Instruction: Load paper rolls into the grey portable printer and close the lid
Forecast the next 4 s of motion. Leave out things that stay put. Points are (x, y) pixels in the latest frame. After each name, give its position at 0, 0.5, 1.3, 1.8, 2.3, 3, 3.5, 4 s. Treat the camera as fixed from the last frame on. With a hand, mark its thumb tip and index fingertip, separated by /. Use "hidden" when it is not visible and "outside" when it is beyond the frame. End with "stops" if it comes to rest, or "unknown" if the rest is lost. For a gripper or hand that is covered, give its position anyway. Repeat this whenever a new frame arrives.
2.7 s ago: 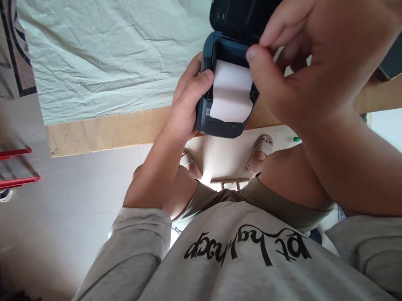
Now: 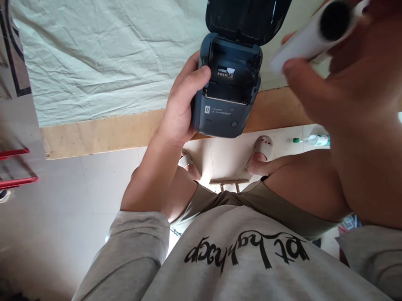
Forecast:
thin paper roll with wide black core: (312, 38) (245, 54) (230, 90) (231, 105) (226, 113) stops
right hand: (289, 76)/(320, 3) (248, 79)/(247, 58) (250, 107)/(252, 94) (316, 11)/outside (236, 94)/(235, 46) (236, 93)/(235, 46) (241, 95)/(239, 49) (244, 93)/(242, 47)

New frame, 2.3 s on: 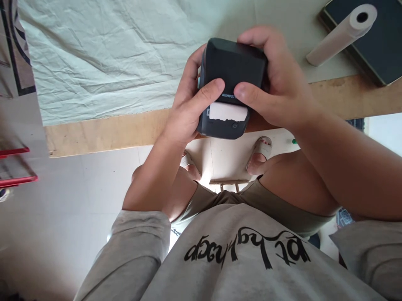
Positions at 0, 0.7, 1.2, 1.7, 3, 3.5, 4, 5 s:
grey portable printer: (230, 89) (230, 88) (231, 90) (233, 88) hidden (242, 100) (232, 89) (230, 88)
thin paper roll with wide black core: (227, 112) (227, 109) (228, 112) (229, 111) hidden (242, 98) (304, 40) (275, 72)
left hand: (221, 79)/(225, 58) (215, 74)/(228, 58) (202, 73)/(220, 53) (206, 76)/(223, 50) unknown
right hand: (238, 94)/(237, 49) (237, 93)/(237, 49) (242, 95)/(240, 51) (245, 93)/(243, 50) (258, 84)/(252, 62) (252, 103)/(249, 70) (285, 50)/(284, 34) (320, 58)/(343, 12)

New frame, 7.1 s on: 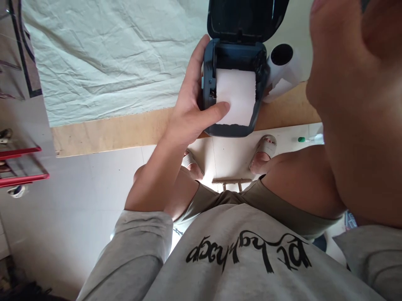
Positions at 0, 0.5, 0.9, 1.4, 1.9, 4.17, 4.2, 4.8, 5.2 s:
grey portable printer: (234, 86) (236, 85) (235, 83) (232, 85) (234, 79) (222, 90) (223, 89) (232, 86) (232, 85)
thick paper roll with narrow core: (236, 94) (236, 112) (228, 120) (228, 118) (231, 111) (250, 67) (256, 64) (361, 10) (339, 17)
left hand: (231, 102)/(224, 31) (227, 100)/(228, 34) (224, 79)/(232, 61) (220, 78)/(233, 64) (193, 63)/(228, 32) (207, 69)/(228, 47) (207, 71)/(228, 47) (213, 71)/(234, 43) (213, 67)/(234, 47)

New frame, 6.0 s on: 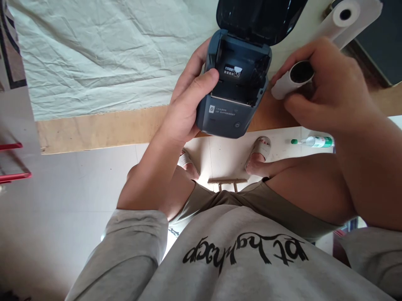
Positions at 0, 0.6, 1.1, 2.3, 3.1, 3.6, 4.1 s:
thin paper roll with wide black core: (292, 80) (284, 81) (249, 50) (238, 105) (230, 112) (231, 105) (227, 109)
left hand: (218, 61)/(241, 46) (217, 63)/(243, 47) (217, 66)/(235, 45) (231, 96)/(227, 22) (200, 61)/(238, 27) unknown
right hand: (291, 98)/(279, 69) (280, 100)/(274, 65) (269, 65)/(255, 39) outside (240, 94)/(248, 28) (243, 95)/(245, 33) (246, 104)/(250, 27)

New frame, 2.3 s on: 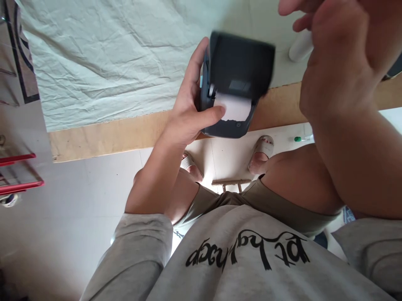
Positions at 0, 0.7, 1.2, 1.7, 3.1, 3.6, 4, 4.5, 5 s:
grey portable printer: (234, 87) (229, 83) stops
thin paper roll with wide black core: (233, 107) (227, 113) (227, 107) (223, 111) hidden (275, 64) (269, 64) stops
thick paper roll with narrow core: (301, 46) (301, 46) (301, 46) (301, 46) (301, 46) (301, 46) (301, 46) (319, 30) (319, 35)
left hand: (225, 99)/(217, 31) (193, 68)/(227, 35) unknown
right hand: (327, 5)/outside (233, 96)/(237, 35) (237, 97)/(234, 40) (240, 105)/(238, 35) unknown

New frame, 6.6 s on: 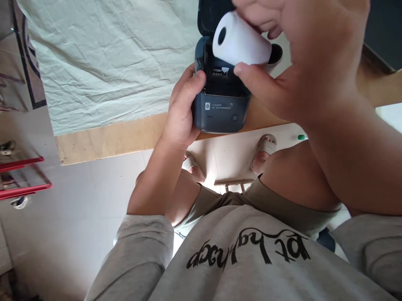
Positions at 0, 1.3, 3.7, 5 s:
grey portable printer: (222, 84) (230, 79) (224, 86) (226, 85)
thick paper roll with narrow core: (242, 43) (231, 96) (225, 86) hidden
left hand: (205, 67)/(225, 59) (225, 106)/(214, 38) (203, 69)/(213, 76) (204, 67)/(217, 70)

